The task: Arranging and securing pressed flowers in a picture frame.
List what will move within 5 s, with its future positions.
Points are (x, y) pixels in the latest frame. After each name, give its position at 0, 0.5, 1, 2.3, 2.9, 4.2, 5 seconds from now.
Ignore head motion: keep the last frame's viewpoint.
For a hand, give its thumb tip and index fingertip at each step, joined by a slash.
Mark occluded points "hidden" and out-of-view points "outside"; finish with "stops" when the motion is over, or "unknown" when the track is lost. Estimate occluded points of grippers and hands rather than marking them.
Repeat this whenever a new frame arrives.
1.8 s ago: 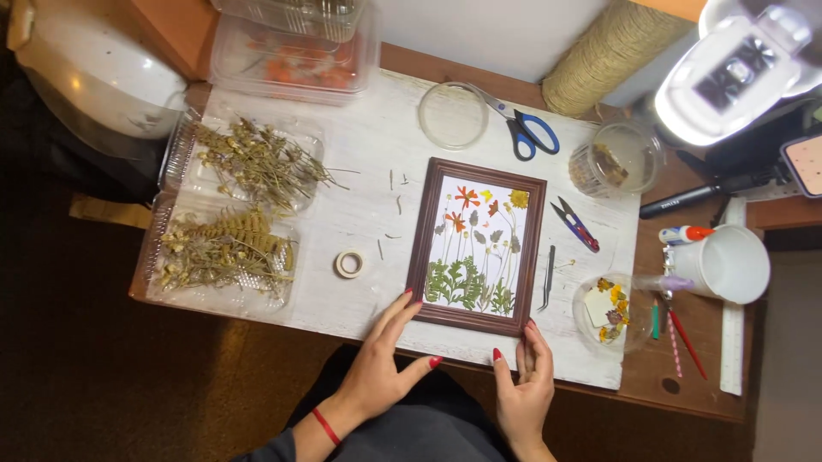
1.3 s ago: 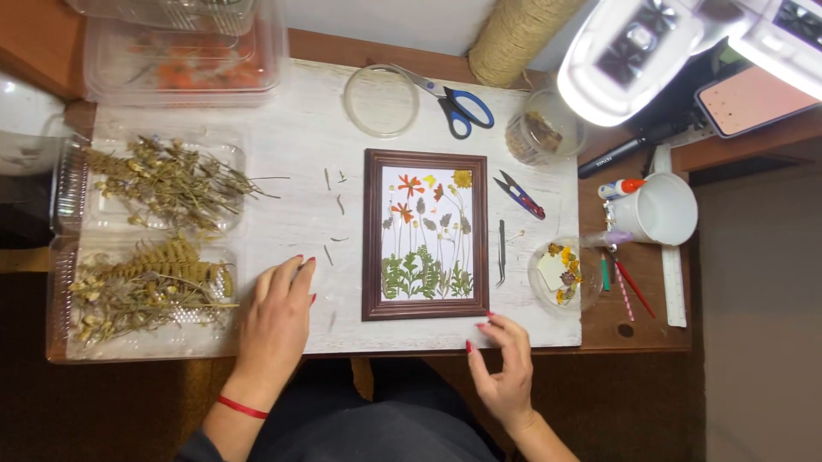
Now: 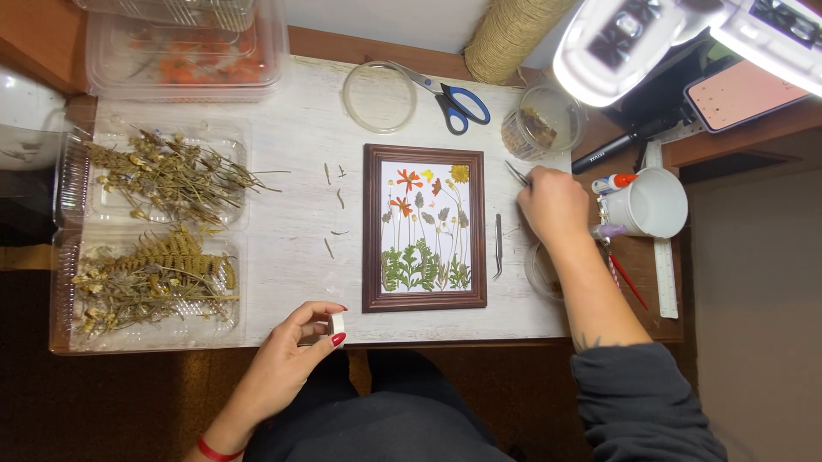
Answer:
white tape roll: (334, 326) (339, 320) (346, 333) (341, 335) hidden (299, 279) (299, 279)
blue and red thread snips: (520, 177) (498, 271) (367, 326) (350, 324) (516, 186) (513, 197) (513, 197)
left hand: (337, 338)/(343, 314) (341, 332)/(350, 306) (348, 347)/(357, 319) (342, 346)/(350, 319) (315, 285)/(317, 253) (333, 287)/(354, 253) (319, 285)/(338, 249)
right hand: (528, 190)/(533, 183) (537, 241)/(483, 259) (380, 322)/(396, 313) (353, 326)/(369, 316) (522, 199)/(529, 179) (374, 265)/(364, 274) (362, 258)/(341, 265)

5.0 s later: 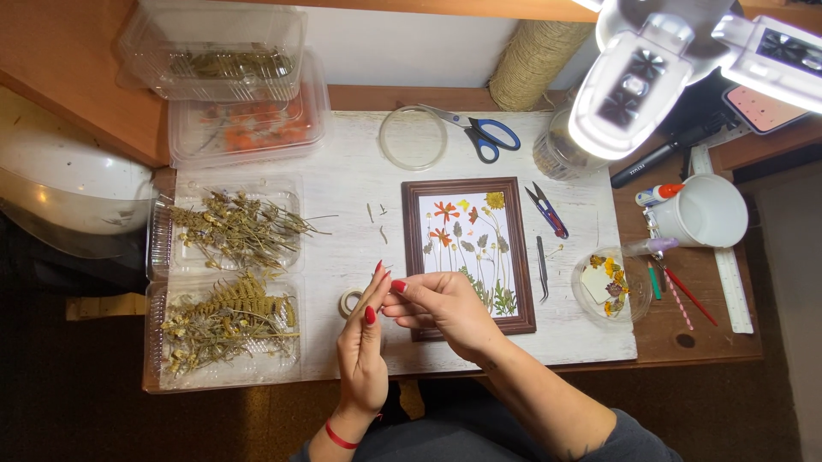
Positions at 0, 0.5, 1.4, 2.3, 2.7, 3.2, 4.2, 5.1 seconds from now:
black tweezers: (542, 268) (542, 268) (542, 268) (542, 268) (542, 268) (542, 268) (540, 249) (472, 251)
left hand: (370, 310)/(384, 276) (363, 311)/(378, 277) (357, 312)/(374, 280) (324, 317)/(342, 286) (336, 321)/(335, 289) (458, 378)/(460, 336) stops
right hand: (406, 283)/(388, 291) (401, 283)/(385, 292) (397, 283)/(380, 292) (396, 289)/(406, 292) (415, 281)/(423, 280) (553, 265)/(564, 264) (543, 258)/(556, 256) (470, 259)/(470, 256)

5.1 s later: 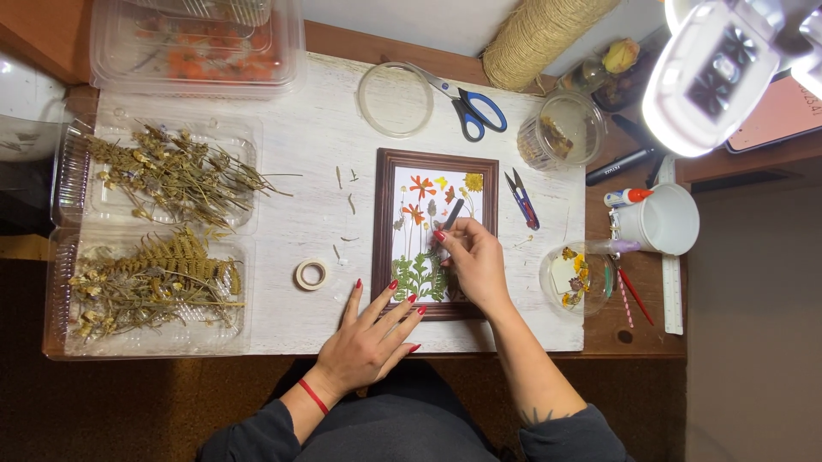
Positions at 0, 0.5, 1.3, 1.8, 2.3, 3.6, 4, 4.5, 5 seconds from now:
black tweezers: (447, 226) (444, 226) (546, 263) (541, 272) (483, 276) (469, 274) (464, 271) stops
pressed green leaf sprig: (423, 275) (423, 275) (512, 306) (513, 307) (516, 315) stops
left hand: (413, 349)/(418, 314) (414, 349)/(418, 315) (404, 341)/(404, 302) (413, 345)/(415, 306) (369, 308)/(409, 287) (370, 303)/(405, 279) (364, 304)/(408, 286) stops
right hand: (443, 234)/(442, 230) (436, 236)/(436, 240) (529, 272)/(530, 272) (525, 277)/(530, 272) (465, 279)/(469, 267) (447, 279)/(449, 274) (446, 275)/(445, 267) stops

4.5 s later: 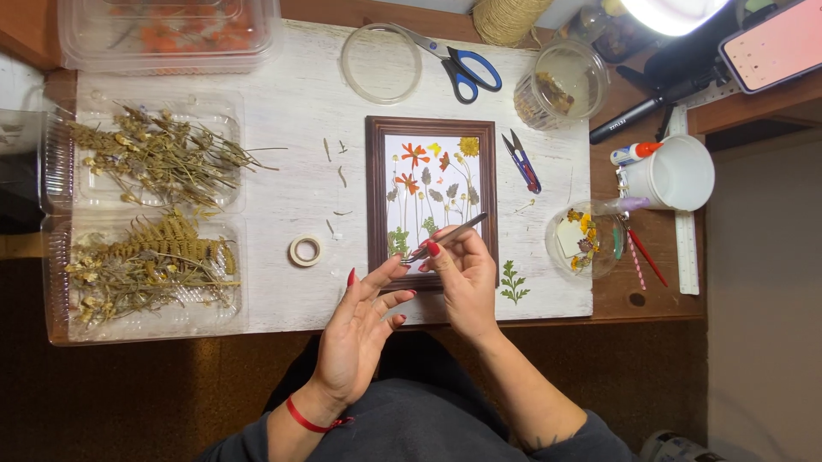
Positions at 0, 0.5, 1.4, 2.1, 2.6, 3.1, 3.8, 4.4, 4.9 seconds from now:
left hand: (352, 277)/(401, 259) (356, 277)/(400, 258) (361, 277)/(403, 260) (356, 273)/(401, 254) (357, 272)/(403, 253) (363, 270)/(403, 251) (355, 266)/(402, 248) (359, 270)/(401, 252) (373, 279)/(392, 253)

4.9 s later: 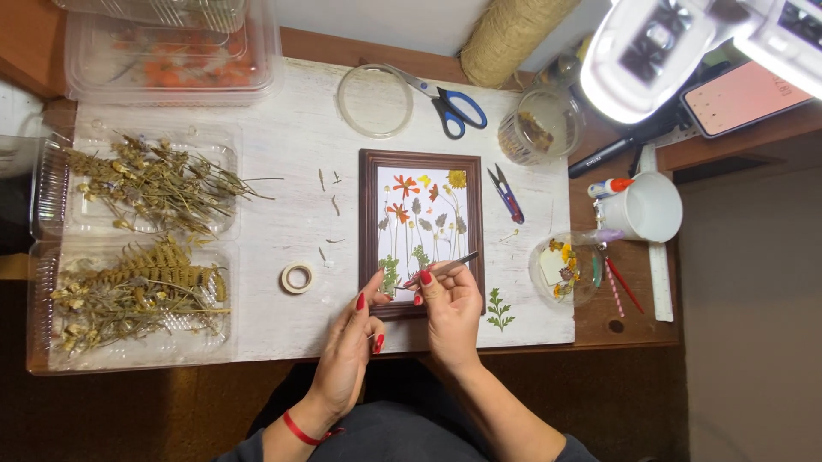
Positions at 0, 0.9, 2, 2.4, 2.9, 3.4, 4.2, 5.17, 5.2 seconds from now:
black tweezers: (442, 269) (439, 248) (435, 249) (436, 248) (434, 249) (435, 250) (433, 254) (549, 319) (548, 320)
left hand: (362, 302)/(380, 276) (397, 334)/(408, 304) (405, 331)/(410, 299) (407, 333)/(411, 299) (413, 335)/(409, 294) (415, 336)/(409, 294) (414, 336)/(407, 294) (425, 353)/(428, 314) (427, 356)/(431, 318)
right hand: (425, 273)/(428, 273) (430, 260)/(433, 249) (427, 262)/(432, 255) (427, 260)/(431, 253) (425, 260)/(432, 252) (426, 262)/(434, 253) (423, 264)/(429, 256) (536, 318)/(542, 312) (537, 319)/(543, 313)

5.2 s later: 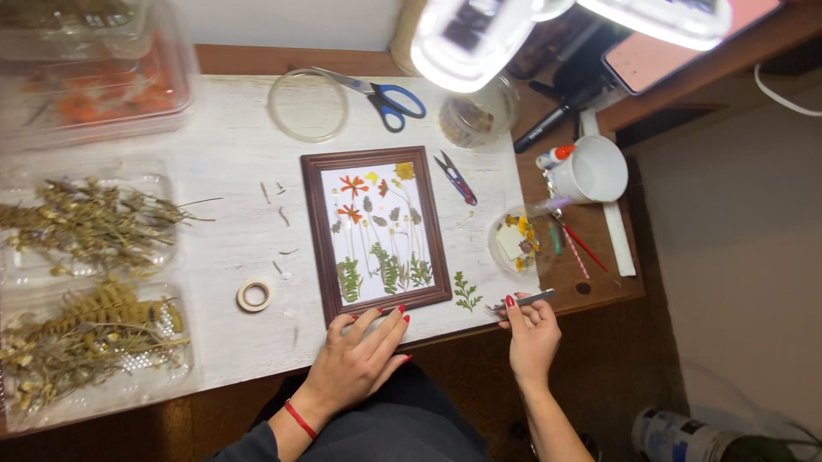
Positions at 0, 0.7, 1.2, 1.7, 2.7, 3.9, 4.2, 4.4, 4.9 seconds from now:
black tweezers: (523, 302) (518, 293) (516, 292) (516, 290) (446, 273) (424, 276) stops
pressed green leaf sprig: (465, 291) (465, 291) (465, 291) (470, 293) (394, 288) (367, 281) stops
left hand: (404, 358)/(401, 320) (412, 356)/(403, 301) (411, 355)/(401, 299) (423, 364)/(416, 310) (385, 364)/(379, 346) (395, 360)/(376, 319) (401, 364)/(376, 320) (402, 366)/(376, 320) (401, 366)/(378, 314)
right hand: (511, 302)/(517, 296) (506, 294)/(511, 289) (506, 294)/(511, 288) (507, 290)/(510, 286) (435, 277)/(440, 271) (409, 278)/(415, 273) stops

